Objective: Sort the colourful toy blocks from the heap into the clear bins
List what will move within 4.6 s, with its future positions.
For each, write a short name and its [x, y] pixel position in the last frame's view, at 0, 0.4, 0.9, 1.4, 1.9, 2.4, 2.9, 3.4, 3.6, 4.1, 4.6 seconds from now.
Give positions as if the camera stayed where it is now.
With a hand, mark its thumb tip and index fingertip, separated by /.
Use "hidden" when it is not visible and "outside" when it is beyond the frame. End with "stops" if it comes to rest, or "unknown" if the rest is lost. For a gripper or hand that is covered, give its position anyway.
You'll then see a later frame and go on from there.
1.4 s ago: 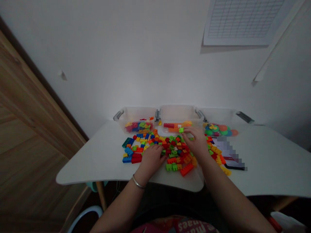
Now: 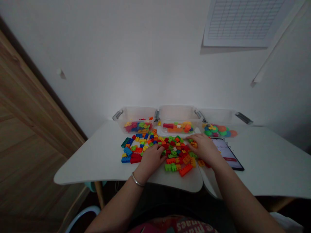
small yellow block: hidden hidden hidden [190, 143] [198, 139] [194, 116] hidden hidden hidden hidden hidden
right hand: [187, 143]/[186, 139] [186, 150]/[187, 145] [187, 149]/[186, 146] [191, 148]/[187, 143] [197, 141]/[199, 137] [195, 119]/[196, 117] [193, 120]/[192, 120] [194, 131]/[192, 128] [188, 140]/[186, 138] [186, 150]/[185, 144] [186, 146]/[186, 142]

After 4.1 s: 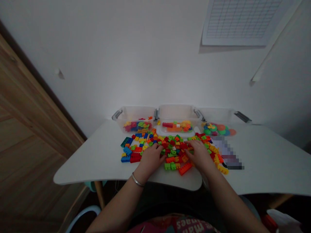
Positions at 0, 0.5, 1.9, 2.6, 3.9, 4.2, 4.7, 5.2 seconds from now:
small red block: hidden [187, 146] [178, 122] stops
small lime green block: hidden hidden hidden hidden [173, 146] [174, 149] [139, 117] hidden
left hand: [165, 156]/[163, 150] [165, 156]/[163, 150] [165, 156]/[163, 150] [165, 156]/[163, 150] [172, 148]/[172, 146] [172, 148]/[171, 149] [140, 118]/[138, 117] [141, 120]/[143, 118]
right hand: [185, 149]/[184, 143] [186, 145]/[186, 141] [183, 126]/[181, 124] [182, 141]/[181, 138] [174, 149]/[174, 147] [176, 150]/[174, 146] [190, 151]/[187, 146] [190, 150]/[187, 145]

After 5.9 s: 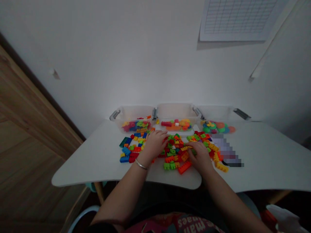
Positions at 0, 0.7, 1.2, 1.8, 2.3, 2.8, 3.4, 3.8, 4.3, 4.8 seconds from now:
small lime green block: hidden hidden [169, 139] [164, 130] [138, 117] [139, 116] hidden hidden hidden hidden
left hand: [166, 141]/[170, 136] [169, 141]/[172, 137] [169, 141]/[170, 138] [160, 132]/[164, 131] [138, 120]/[137, 114] [139, 120]/[139, 116] [165, 132]/[168, 129] [165, 139]/[171, 137] [162, 138]/[166, 137] [163, 138]/[165, 137]

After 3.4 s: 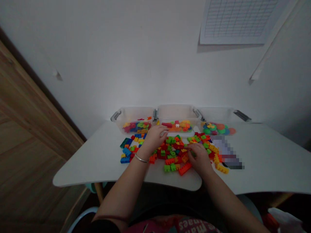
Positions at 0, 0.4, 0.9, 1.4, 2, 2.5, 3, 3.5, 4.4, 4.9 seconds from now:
small lime green block: hidden hidden [165, 138] [165, 138] [154, 123] [146, 119] hidden hidden hidden hidden
small yellow block: hidden hidden hidden hidden hidden hidden hidden hidden [174, 147] [153, 125]
left hand: [166, 133]/[169, 131] [165, 140]/[172, 138] [163, 139]/[167, 139] [163, 139]/[165, 138] [154, 127]/[154, 123] [144, 120]/[144, 118] [146, 121]/[147, 120] [165, 143]/[167, 141] [174, 152]/[174, 151] [151, 127]/[152, 125]

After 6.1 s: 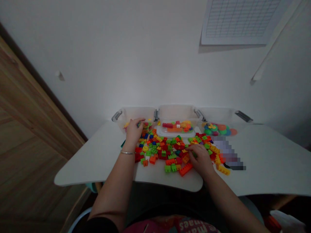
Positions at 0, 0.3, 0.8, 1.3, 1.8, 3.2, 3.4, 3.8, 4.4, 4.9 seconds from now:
round yellow block: [145, 149] [145, 149] [145, 149] [146, 144] [149, 123] hidden hidden hidden hidden hidden
left hand: [142, 122]/[145, 120] [144, 135]/[146, 134] [143, 149]/[145, 145] [145, 148]/[146, 142] [150, 128]/[149, 121] [143, 126]/[144, 122] [142, 136]/[144, 135] [143, 148]/[145, 147] [143, 146]/[144, 148] [145, 129]/[143, 126]

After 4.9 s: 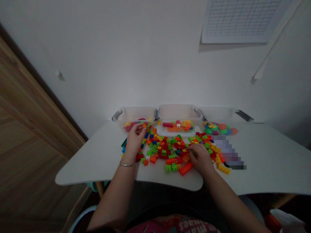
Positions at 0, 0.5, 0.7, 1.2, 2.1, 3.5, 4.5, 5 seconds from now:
small orange block: [145, 126] [143, 119] [151, 121] hidden hidden hidden hidden hidden
small red block: hidden hidden hidden hidden [159, 129] [146, 116] hidden hidden
left hand: [145, 128]/[144, 125] [142, 121]/[141, 118] [144, 123]/[143, 119] [149, 130]/[151, 129] [159, 131]/[159, 133] [146, 118]/[148, 116] [143, 149]/[138, 151] [146, 146]/[146, 148]

